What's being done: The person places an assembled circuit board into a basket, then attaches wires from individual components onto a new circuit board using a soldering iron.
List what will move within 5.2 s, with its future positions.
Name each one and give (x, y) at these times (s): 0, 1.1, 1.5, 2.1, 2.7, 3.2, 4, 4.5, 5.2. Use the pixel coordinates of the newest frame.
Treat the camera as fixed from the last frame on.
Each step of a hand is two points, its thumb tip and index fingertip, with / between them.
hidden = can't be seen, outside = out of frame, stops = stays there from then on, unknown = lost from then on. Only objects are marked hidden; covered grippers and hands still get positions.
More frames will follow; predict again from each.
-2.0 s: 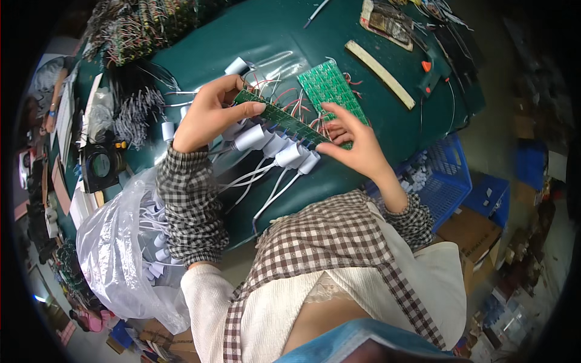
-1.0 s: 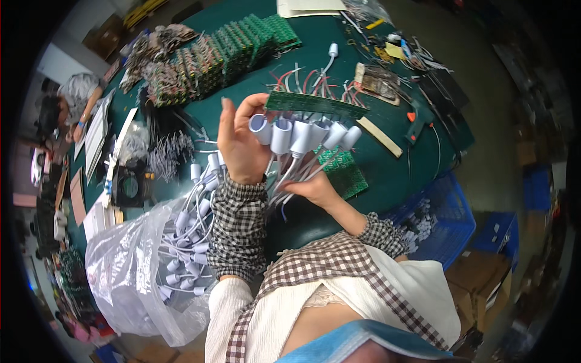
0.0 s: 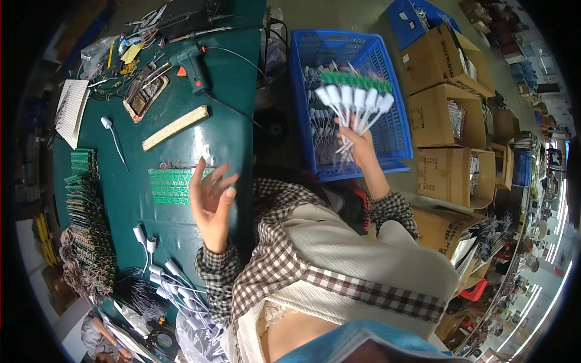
green soldering gun with orange trigger: (189, 62) (189, 62) (189, 62) (189, 62) (189, 62) (189, 62) (186, 76) (156, 151) (180, 173)
white lamp socket with cable: hidden (192, 230) (192, 230) (192, 230) (192, 230) (195, 237) (210, 208) (209, 197) (208, 194)
left hand: (230, 189)/(202, 161) (217, 227)/(200, 216) (202, 260)/(181, 272) (194, 272)/(178, 269) (192, 267)/(179, 268) (185, 254)/(172, 256) (182, 224)/(179, 223) (176, 212)/(174, 213) (176, 210)/(175, 210)
right hand: (340, 129)/(340, 114) (286, 99)/(284, 85) (201, 184)/(171, 159) (209, 185)/(176, 176) (206, 89)/(204, 71) (205, 82)/(209, 61) (199, 86)/(193, 72) (178, 150)/(168, 142) (208, 179)/(192, 155)

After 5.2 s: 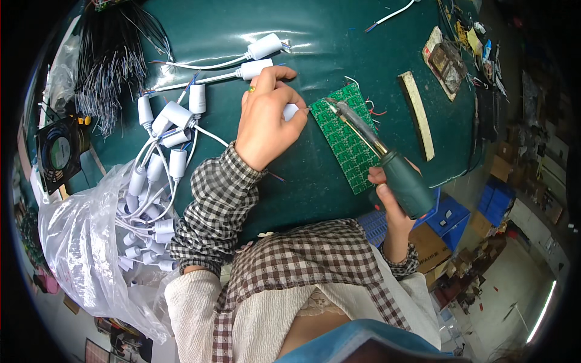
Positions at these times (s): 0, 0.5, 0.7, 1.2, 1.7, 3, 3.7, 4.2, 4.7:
green soldering gun with orange trigger: (396, 170) (385, 171) (383, 171) (380, 171) hidden (385, 169) (388, 169) (380, 172) (374, 173)
right hand: (373, 187)/(395, 154) (362, 190)/(384, 161) (359, 191)/(382, 162) (356, 192)/(379, 164) unknown

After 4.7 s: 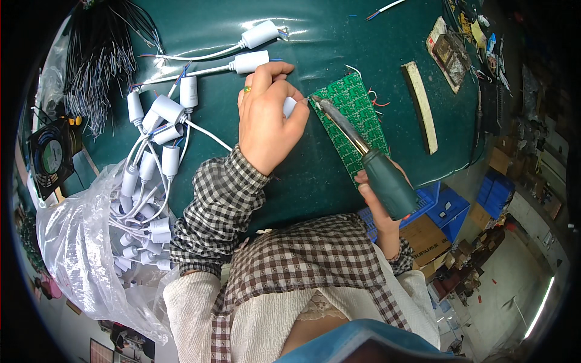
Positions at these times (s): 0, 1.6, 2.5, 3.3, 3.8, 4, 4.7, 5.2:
green soldering gun with orange trigger: (377, 166) (402, 159) (399, 158) (383, 165) (377, 165) (378, 166) (381, 168) (387, 167)
right hand: (350, 187)/(368, 162) (379, 178)/(382, 156) (378, 179)/(382, 154) (354, 189)/(372, 162) (352, 187)/(371, 161) (350, 189)/(368, 162) (351, 189)/(374, 162) (357, 188)/(379, 160)

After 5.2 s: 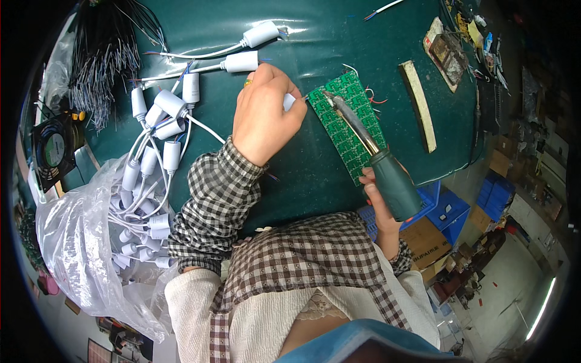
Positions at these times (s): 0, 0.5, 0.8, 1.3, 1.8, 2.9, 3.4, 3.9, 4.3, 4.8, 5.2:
green soldering gun with orange trigger: (386, 165) (391, 165) (396, 164) (404, 160) (412, 164) (406, 168) (403, 170) (381, 174) (377, 173) (374, 172) (373, 171)
white lamp socket with cable: (261, 34) (261, 34) (261, 34) (261, 31) (282, 110) (292, 124) stops
left hand: (295, 101)/(290, 98) (296, 100)/(292, 98) (297, 100)/(291, 99) (259, 36)/(254, 11) (312, 121)/(316, 108) (303, 117)/(297, 115) (303, 113)/(298, 110) stops
right hand: (356, 186)/(378, 158) (364, 183)/(384, 155) (368, 180)/(387, 153) (379, 177)/(390, 155) (393, 176)/(394, 159) (388, 182)/(386, 164) (373, 187)/(388, 161) (352, 194)/(373, 167) (350, 193)/(369, 169) stops

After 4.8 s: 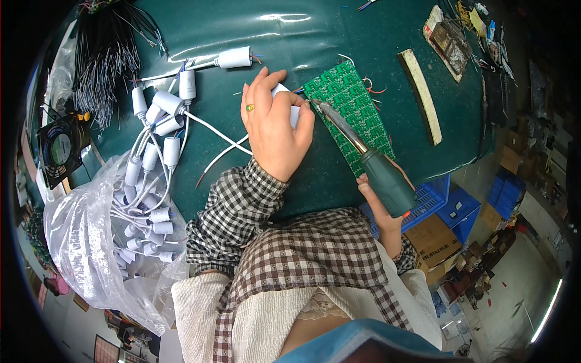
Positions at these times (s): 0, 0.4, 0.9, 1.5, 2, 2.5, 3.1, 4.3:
green soldering gun with orange trigger: (377, 165) (376, 165) (382, 167) (386, 162) (388, 161) (388, 161) (387, 162) (377, 161)
right hand: (352, 186)/(370, 161) (350, 186)/(368, 162) (353, 186)/(372, 161) (356, 183)/(377, 156) (359, 180)/(380, 153) (359, 180)/(381, 152) (358, 180)/(379, 152) (350, 184)/(369, 158)

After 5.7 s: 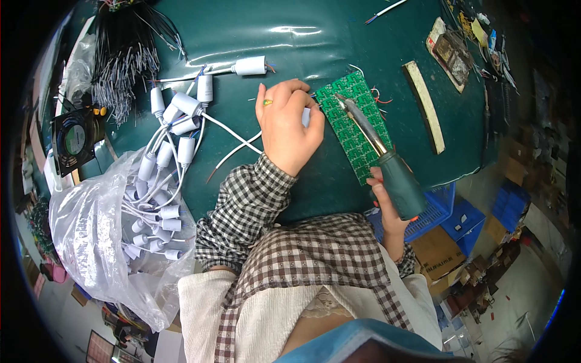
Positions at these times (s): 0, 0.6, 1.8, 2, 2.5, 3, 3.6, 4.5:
green soldering gun with orange trigger: (394, 168) (406, 161) (409, 147) (402, 146) (399, 146) (410, 160) (410, 168) (406, 173)
white lamp socket with cable: (251, 66) (251, 66) (357, 176) (339, 177) (325, 166) (314, 137) (315, 128) (311, 133)
left hand: (315, 108)/(311, 107) (253, 77)/(258, 51) (365, 186)/(369, 162) (354, 174)/(349, 162) (339, 160)/(337, 154) (319, 134)/(316, 127) (318, 121)/(313, 116) (313, 127)/(305, 121)
right hand: (367, 186)/(388, 159) (380, 177)/(397, 153) (367, 162)/(383, 145) (364, 162)/(380, 139) (361, 160)/(379, 134) (373, 171)/(393, 150) (378, 181)/(391, 160) (377, 187)/(393, 158)

